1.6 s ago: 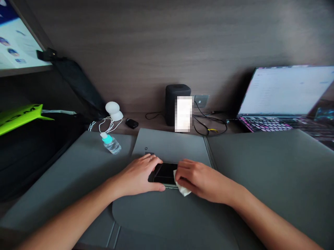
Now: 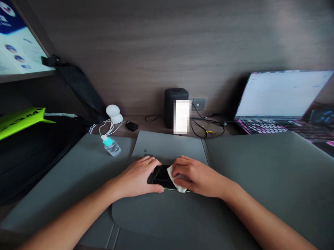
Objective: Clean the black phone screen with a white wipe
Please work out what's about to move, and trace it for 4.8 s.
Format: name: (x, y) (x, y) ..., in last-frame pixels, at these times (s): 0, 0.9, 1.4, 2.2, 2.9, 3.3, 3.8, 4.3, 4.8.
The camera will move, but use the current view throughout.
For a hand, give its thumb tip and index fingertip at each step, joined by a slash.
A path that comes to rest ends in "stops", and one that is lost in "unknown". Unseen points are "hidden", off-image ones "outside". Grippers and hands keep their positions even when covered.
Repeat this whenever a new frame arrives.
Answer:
right hand: (177, 181)/(175, 182) (176, 178)/(174, 180) (174, 176)/(172, 180) (177, 173)/(175, 179) (178, 173)/(177, 179) (176, 175)/(176, 182) (176, 173)/(174, 179) (178, 175)/(179, 182) (175, 176)/(175, 183)

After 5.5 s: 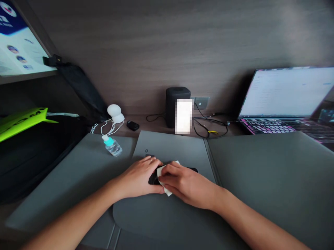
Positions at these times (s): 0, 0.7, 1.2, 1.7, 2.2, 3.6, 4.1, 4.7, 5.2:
white wipe: (166, 179) (177, 187) (178, 186) (183, 185) (186, 187) (177, 190) (182, 186) (171, 186) (169, 180)
right hand: (169, 185)/(164, 186) (177, 186)/(171, 190) (182, 183)/(179, 189) (183, 183)/(183, 189) (184, 186)/(184, 191) (179, 186)/(179, 191) (180, 183)/(180, 189) (173, 180)/(170, 185) (167, 203)/(162, 184)

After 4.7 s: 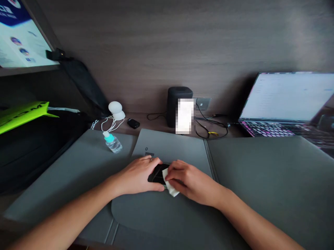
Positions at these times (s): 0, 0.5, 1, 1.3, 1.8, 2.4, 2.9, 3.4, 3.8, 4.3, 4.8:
white wipe: (170, 184) (168, 178) (172, 178) (178, 179) (176, 191) (187, 189) (184, 189) (191, 184) (197, 189) (191, 193) (197, 192)
right hand: (172, 179)/(169, 183) (166, 201)/(161, 182) (168, 203)/(164, 183) (176, 202)/(169, 186) (178, 197)/(175, 195) (180, 183)/(182, 188) (181, 182)/(184, 188) (184, 176)/(188, 184) (187, 177)/(191, 183) (186, 181)/(188, 187) (184, 179)/(186, 186)

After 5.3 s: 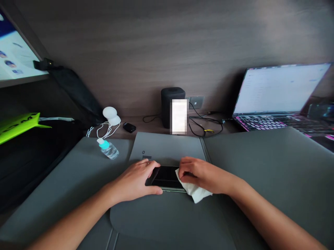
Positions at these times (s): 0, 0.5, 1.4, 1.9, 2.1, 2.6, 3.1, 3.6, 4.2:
white wipe: (193, 188) (184, 197) (185, 194) (186, 196) (192, 193) (192, 188) (185, 196) (189, 193) (180, 191)
right hand: (181, 180)/(183, 187) (177, 186)/(179, 191) (177, 182)/(180, 189) (177, 182)/(179, 188) (177, 179)/(180, 186) (177, 177)/(181, 184) (178, 182)/(180, 188) (177, 179)/(179, 185) (173, 179)/(170, 182)

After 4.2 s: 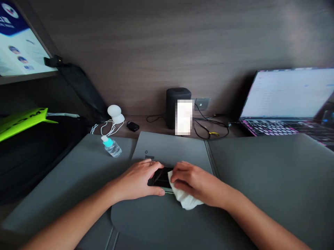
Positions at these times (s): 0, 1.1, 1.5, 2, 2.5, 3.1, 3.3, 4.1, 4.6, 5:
white wipe: (184, 194) (172, 186) (173, 192) (182, 190) (189, 191) (187, 190) (189, 190) (189, 188) (189, 189) (182, 195)
right hand: (176, 181)/(173, 185) (173, 185)/(164, 186) (176, 190)/(169, 194) (180, 185)/(175, 190) (181, 187)/(178, 192) (182, 185)/(177, 191) (182, 185)/(177, 190) (181, 183)/(177, 188) (183, 185)/(179, 189) (184, 186)/(180, 191)

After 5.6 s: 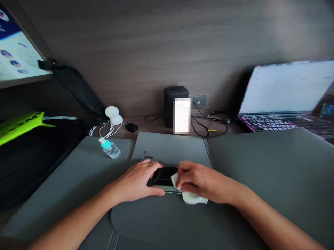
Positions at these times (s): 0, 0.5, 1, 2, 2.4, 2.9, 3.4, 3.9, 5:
white wipe: (188, 192) (184, 194) (180, 198) (184, 185) (169, 183) (168, 171) (178, 187) (180, 192) (180, 189)
left hand: (163, 193)/(163, 170) (164, 193)/(163, 169) (163, 193)/(163, 169) (163, 193)/(162, 169) (163, 193)/(162, 172) (163, 192)/(158, 177) (163, 193)/(163, 169) stops
right hand: (182, 187)/(179, 192) (182, 186)/(178, 190) (181, 191)/(176, 193) (178, 177)/(176, 182) (173, 183)/(165, 185) (169, 189)/(161, 183) (176, 185)/(171, 188) (178, 187)/(176, 192) (177, 184)/(177, 189)

